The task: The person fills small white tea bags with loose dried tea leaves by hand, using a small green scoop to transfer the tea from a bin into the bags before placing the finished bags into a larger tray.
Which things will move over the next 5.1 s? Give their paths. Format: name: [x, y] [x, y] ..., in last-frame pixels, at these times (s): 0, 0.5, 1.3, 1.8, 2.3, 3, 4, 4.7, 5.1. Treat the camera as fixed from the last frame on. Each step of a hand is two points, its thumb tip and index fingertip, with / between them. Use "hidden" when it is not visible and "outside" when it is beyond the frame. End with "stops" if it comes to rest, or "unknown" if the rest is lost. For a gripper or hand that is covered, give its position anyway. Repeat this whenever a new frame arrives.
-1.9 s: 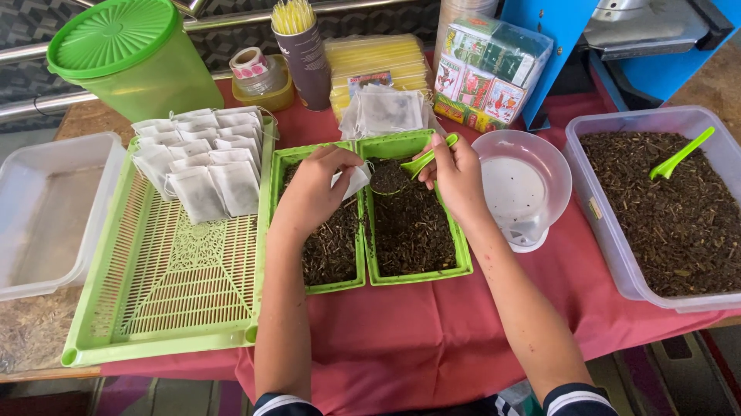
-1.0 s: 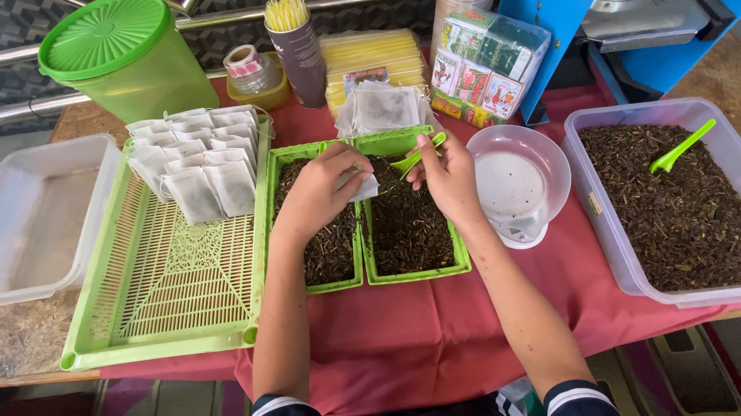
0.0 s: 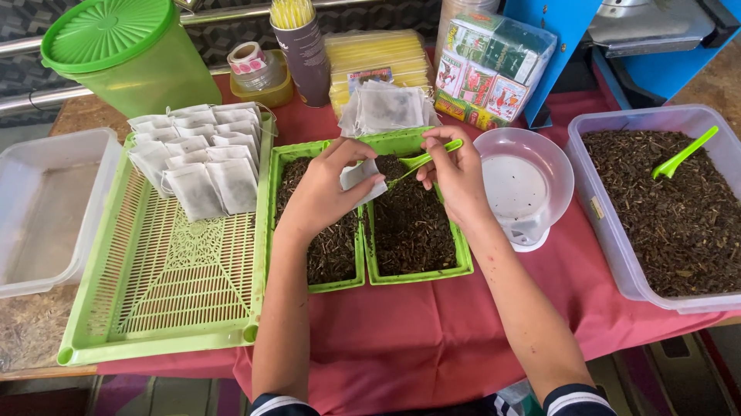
small green scoop: [412, 163] [412, 165] [397, 165] [394, 161] [393, 163] [399, 159] [402, 157] [393, 162] [396, 159]
left hand: [375, 180]/[374, 156] [382, 196]/[387, 154] [381, 196]/[388, 162] [378, 187]/[379, 160] [373, 175]/[374, 160] [374, 205]/[377, 151] [378, 198]/[382, 156] [374, 190]/[374, 146] [371, 188]/[371, 143]
right hand: [432, 139]/[426, 134] [429, 140]/[424, 136] [404, 155]/[399, 150] [395, 163]/[387, 151] [393, 167]/[387, 157] [404, 157]/[400, 149] [411, 149]/[408, 144] [399, 158]/[396, 151] [402, 160]/[399, 153]

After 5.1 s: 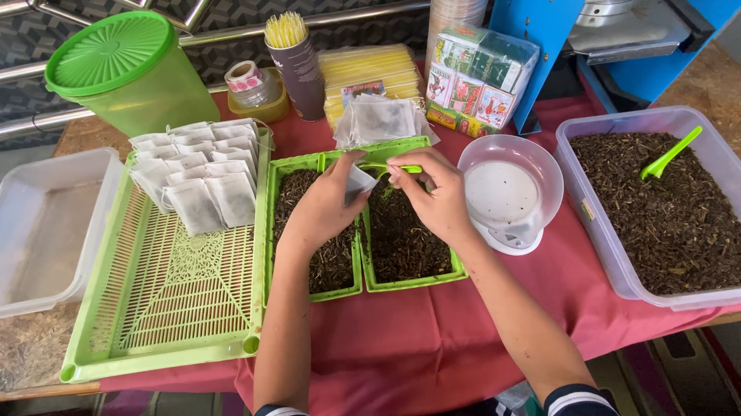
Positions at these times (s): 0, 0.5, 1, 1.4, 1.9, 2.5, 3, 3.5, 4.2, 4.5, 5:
small green scoop: [387, 169] [383, 174] [388, 166] [385, 174] [395, 164] [405, 155] [399, 166] [394, 198] [393, 211] [395, 201] [413, 173]
right hand: [393, 169]/[389, 163] [385, 176]/[380, 168] [394, 168]/[393, 153] [384, 182]/[377, 161] [394, 166]/[388, 151] [410, 150]/[408, 138] [405, 164]/[402, 159] [391, 184]/[401, 195] [393, 184]/[394, 201] [396, 171]/[396, 190] [430, 139]/[418, 156]

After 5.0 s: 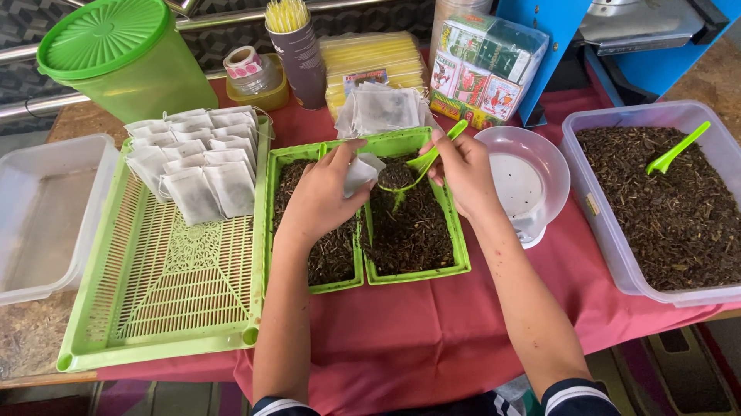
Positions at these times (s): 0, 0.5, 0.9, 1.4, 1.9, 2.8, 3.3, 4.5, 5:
small green scoop: [419, 164] [419, 159] [393, 160] [400, 155] [394, 154] [383, 167] [388, 165] [398, 195] [398, 195]
white tea bag: [362, 173] [371, 180] [370, 181] [375, 181] [372, 177] [366, 176] [364, 175] [356, 170] [365, 182]
left hand: [367, 188]/[364, 145] [377, 197]/[378, 154] [378, 198]/[380, 151] [382, 203]/[383, 157] [381, 196]/[377, 152] [375, 191]/[369, 152] [375, 188]/[365, 149] [367, 180]/[345, 150] [363, 182]/[356, 174]
right hand: [437, 130]/[424, 147] [431, 135]/[420, 151] [396, 165]/[390, 149] [403, 151]/[396, 128] [403, 155]/[393, 140] [391, 172]/[378, 157] [394, 168]/[384, 156] [402, 168]/[405, 137] [396, 171]/[392, 153]

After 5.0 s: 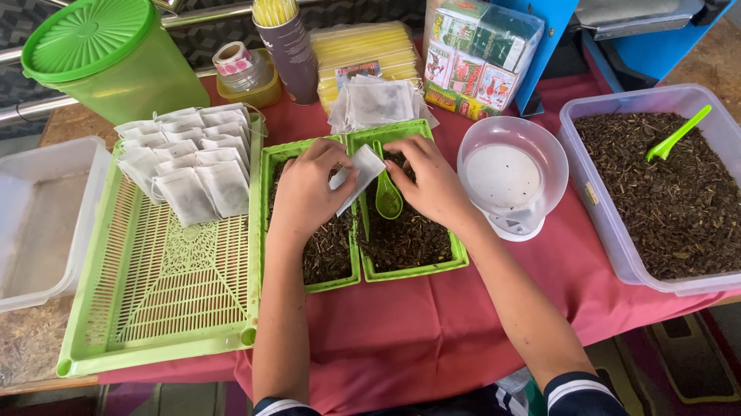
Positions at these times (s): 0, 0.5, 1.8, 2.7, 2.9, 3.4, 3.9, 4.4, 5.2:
white tea bag: [358, 177] [363, 168] [376, 156] [366, 142] [367, 143] [370, 146] [368, 147] [372, 161] [371, 158]
left hand: [355, 177]/[348, 170] [368, 190]/[362, 172] [377, 177]/[361, 172] [367, 165]/[358, 166] [370, 166]/[360, 166] [344, 147]/[343, 156] [343, 153]/[361, 148] [372, 172]/[362, 153] [373, 171]/[349, 170]
right hand: [389, 164]/[384, 146] [383, 165]/[378, 158] [405, 142]/[404, 138] [379, 167]/[376, 151] [384, 161]/[379, 152] [389, 157]/[384, 148] [385, 160]/[377, 127] [385, 159]/[382, 135] [384, 162]/[384, 142]

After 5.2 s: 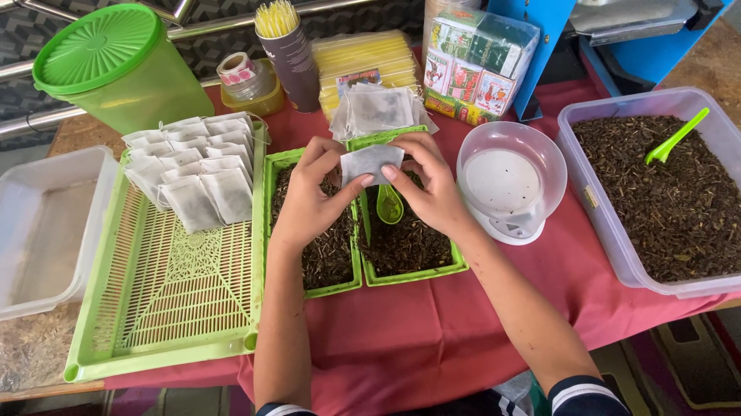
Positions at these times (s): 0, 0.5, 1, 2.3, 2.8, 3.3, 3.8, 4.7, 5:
white tea bag: [372, 164] [371, 164] [376, 157] [367, 150] [367, 152] [367, 147] stops
left hand: [373, 177]/[350, 176] [367, 181]/[357, 170] [367, 179]/[359, 138] [363, 182]/[354, 177] [361, 183]/[354, 177] [361, 181]/[349, 141] [359, 181]/[339, 133] [365, 180]/[348, 140] [364, 178]/[344, 139]
right hand: [384, 168]/[384, 148] [380, 173]/[383, 161] [384, 169]/[400, 117] [494, 248]/[536, 197] [483, 247]/[531, 199] [544, 200]/[550, 177] [552, 203]/[572, 169] [522, 276]/[525, 236] [521, 276]/[523, 238]

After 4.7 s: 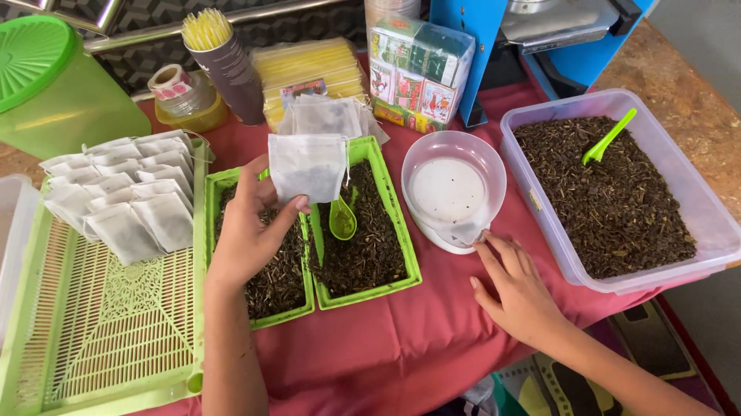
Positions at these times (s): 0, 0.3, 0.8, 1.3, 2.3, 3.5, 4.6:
white tea bag: [308, 168] [304, 165] [300, 163] [303, 168] [313, 175] [448, 148] [446, 148]
left hand: [303, 202]/[282, 161] [302, 200]/[278, 160] [297, 199]/[270, 153] [299, 202]/[294, 181] [307, 205]/[301, 202] [429, 148]/[421, 146] [354, 178]/[378, 163]
right hand: [474, 282]/[475, 243] [474, 282]/[474, 244] [479, 286]/[470, 246] [381, 198]/[368, 174] [332, 207]/[330, 194] [454, 142]/[461, 140] [528, 123]/[515, 119]

